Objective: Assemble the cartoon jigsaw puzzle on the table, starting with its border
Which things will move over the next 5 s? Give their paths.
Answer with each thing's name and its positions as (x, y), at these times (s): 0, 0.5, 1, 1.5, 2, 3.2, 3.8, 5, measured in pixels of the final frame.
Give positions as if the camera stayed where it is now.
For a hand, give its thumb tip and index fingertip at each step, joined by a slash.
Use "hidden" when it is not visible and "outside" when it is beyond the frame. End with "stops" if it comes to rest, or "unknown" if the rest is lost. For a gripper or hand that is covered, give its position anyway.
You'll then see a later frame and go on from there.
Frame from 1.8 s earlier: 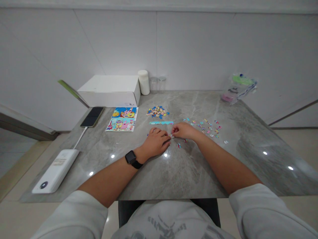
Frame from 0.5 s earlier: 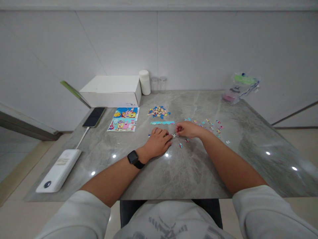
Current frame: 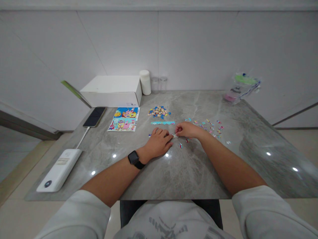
multicolored puzzle border strip: (150, 135) (150, 135) (159, 136) (160, 136) (160, 136) (160, 136) (163, 136) (166, 137)
short pastel puzzle edge segment: (176, 135) (175, 136) (166, 136) (165, 136) (165, 136) (165, 136) (170, 136) (173, 136)
left hand: (173, 144)/(173, 138) (170, 141)/(173, 136) (157, 136)/(158, 133) (159, 138)/(160, 136) (160, 138)/(160, 137) (160, 138)/(160, 137) (163, 137)/(164, 135) (164, 136)/(165, 135)
right hand: (178, 136)/(176, 135) (177, 133)/(176, 133) (168, 136)/(168, 134) (167, 137)/(167, 136) (167, 137)/(167, 136) (167, 137)/(167, 136) (173, 131)/(172, 131) (178, 137)/(176, 136)

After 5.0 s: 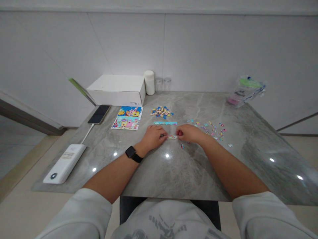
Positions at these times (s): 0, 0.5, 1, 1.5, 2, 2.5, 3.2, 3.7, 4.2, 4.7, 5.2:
left hand: (166, 136)/(166, 135) (153, 135)/(153, 132) (154, 136)/(153, 135) (154, 137)/(154, 135) (159, 132)/(160, 131) (169, 150)/(170, 150) (178, 152)/(181, 149) (196, 159)/(198, 152) (180, 145)/(182, 140) (155, 131)/(156, 130) (154, 130)/(155, 130)
right hand: (180, 137)/(178, 136) (180, 137)/(178, 136) (179, 137)/(177, 136) (180, 137)/(177, 136) (190, 123)/(188, 122) (208, 125)/(206, 125) (224, 124)/(221, 123) (228, 124)/(225, 123) (226, 131)/(224, 130) (227, 135)/(227, 134) (230, 131)/(227, 129)

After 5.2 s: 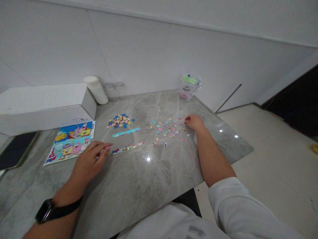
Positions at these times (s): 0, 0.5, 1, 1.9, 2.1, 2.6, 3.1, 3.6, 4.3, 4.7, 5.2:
magenta puzzle piece: (185, 122) (180, 120) (171, 116) (111, 141) (113, 147) stops
left hand: (109, 148)/(113, 146) (108, 148)/(113, 145) (105, 146)/(109, 143) (112, 154)/(110, 153) (113, 154)/(111, 153) (114, 154)/(111, 153) (114, 154)/(111, 152) (113, 152)/(112, 151) (108, 148)/(110, 147) stops
right hand: (186, 122)/(185, 121) (182, 120)/(181, 120) (171, 117)/(171, 117) (114, 142)/(112, 143) (115, 145)/(112, 146) (116, 146)/(113, 146) (116, 143)/(113, 143) (141, 109)/(141, 109) (159, 134)/(159, 135) (157, 139)/(156, 140) (157, 144)/(155, 145)

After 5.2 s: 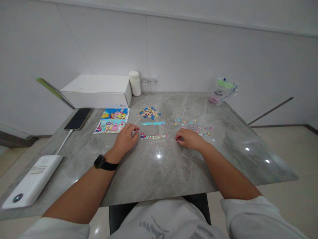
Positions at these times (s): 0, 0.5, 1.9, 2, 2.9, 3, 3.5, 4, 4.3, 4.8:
red and white puzzle piece: (177, 141) (176, 141) (161, 123) (152, 116) (141, 132) stops
left hand: (137, 132)/(139, 131) (136, 132)/(140, 131) (139, 134)/(140, 133) (140, 134)/(140, 133) (141, 138)/(143, 136) (141, 138)/(143, 137) (141, 138)/(143, 137) (141, 138)/(142, 136) stops
right hand: (179, 141)/(177, 141) (179, 141)/(177, 141) (164, 122)/(162, 124) (155, 116)/(154, 117) (144, 130)/(142, 131) (144, 130)/(142, 131) (144, 131)/(143, 131) (151, 113)/(150, 114) (168, 111)/(168, 113) (190, 144)/(189, 142)

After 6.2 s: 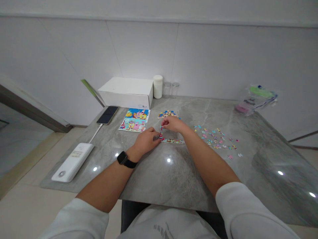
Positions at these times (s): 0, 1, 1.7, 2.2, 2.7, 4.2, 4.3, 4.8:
light blue puzzle border strip: (172, 127) (172, 127) (172, 127) (163, 127) (163, 129) (172, 130) stops
right hand: (164, 127)/(162, 127) (163, 128)/(162, 128) (165, 124)/(163, 123) (165, 125)/(162, 125) (164, 129)/(162, 127) (185, 126)/(182, 125) (186, 129)/(184, 128) (184, 132)/(181, 132)

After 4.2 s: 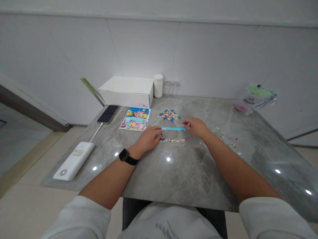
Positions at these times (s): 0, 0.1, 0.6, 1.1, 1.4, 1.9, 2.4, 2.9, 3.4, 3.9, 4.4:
right hand: (185, 125)/(182, 124) (187, 128)/(184, 127) (184, 131)/(181, 131) (183, 130)/(181, 130) (183, 130)/(180, 130) (184, 129)/(180, 128) (186, 141)/(182, 140) (185, 141)/(182, 141) (185, 140)/(182, 139) (230, 126)/(227, 124) (229, 132)/(227, 129)

